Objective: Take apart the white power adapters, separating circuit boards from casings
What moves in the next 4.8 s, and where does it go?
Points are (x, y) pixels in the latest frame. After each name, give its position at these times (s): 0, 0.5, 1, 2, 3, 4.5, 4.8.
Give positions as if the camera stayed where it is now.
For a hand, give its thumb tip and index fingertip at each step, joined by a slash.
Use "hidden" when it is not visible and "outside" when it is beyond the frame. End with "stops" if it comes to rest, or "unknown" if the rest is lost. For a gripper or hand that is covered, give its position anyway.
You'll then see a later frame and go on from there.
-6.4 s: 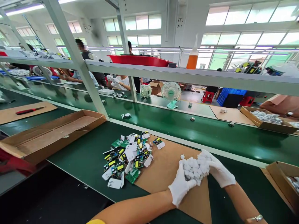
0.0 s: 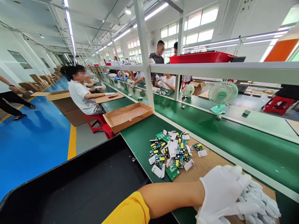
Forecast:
bunch of small white pieces: (256, 203) (260, 191) stops
circuit board with yellow transformer and white cover: (199, 149) (199, 149) (212, 164) (217, 200) (216, 193) (218, 176) (220, 186)
left hand: (247, 205)/(247, 188) (194, 147)/(201, 146) (206, 167)/(211, 162) (210, 205)/(219, 196) (213, 199)/(215, 186) (218, 187)/(221, 169) (220, 197)/(227, 181)

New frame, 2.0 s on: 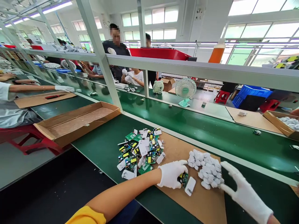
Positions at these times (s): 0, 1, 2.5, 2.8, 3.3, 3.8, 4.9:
circuit board with yellow transformer and white cover: (185, 180) (185, 175) (184, 161) (186, 168) (186, 171) (186, 172) (185, 168)
left hand: (180, 187)/(187, 176) (182, 181)/(183, 170) (185, 169)/(186, 153) (187, 177)/(191, 162) (190, 178)/(191, 164) (193, 180)/(192, 163) (192, 181)/(190, 160)

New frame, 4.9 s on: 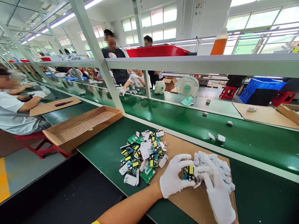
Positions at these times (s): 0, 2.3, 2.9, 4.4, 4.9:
circuit board with yellow transformer and white cover: (189, 173) (192, 182) (192, 182) (190, 179) (192, 184)
left hand: (197, 187)/(194, 165) (200, 197)/(200, 175) (199, 200)/(200, 174) (199, 206)/(200, 172) (202, 209)/(202, 175)

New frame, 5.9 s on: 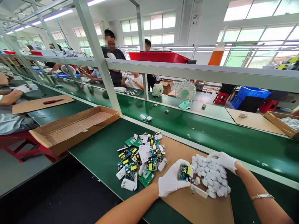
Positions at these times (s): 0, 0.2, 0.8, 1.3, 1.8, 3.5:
left hand: (193, 188)/(190, 167) (194, 190)/(192, 167) (193, 188)/(190, 163) (193, 188)/(191, 163) (195, 194)/(194, 170) (194, 178)/(194, 164)
right hand: (216, 146)/(214, 144) (218, 151)/(215, 148) (216, 150)/(214, 150) (200, 172)/(196, 172) (196, 178)/(193, 175) (193, 177)/(191, 169)

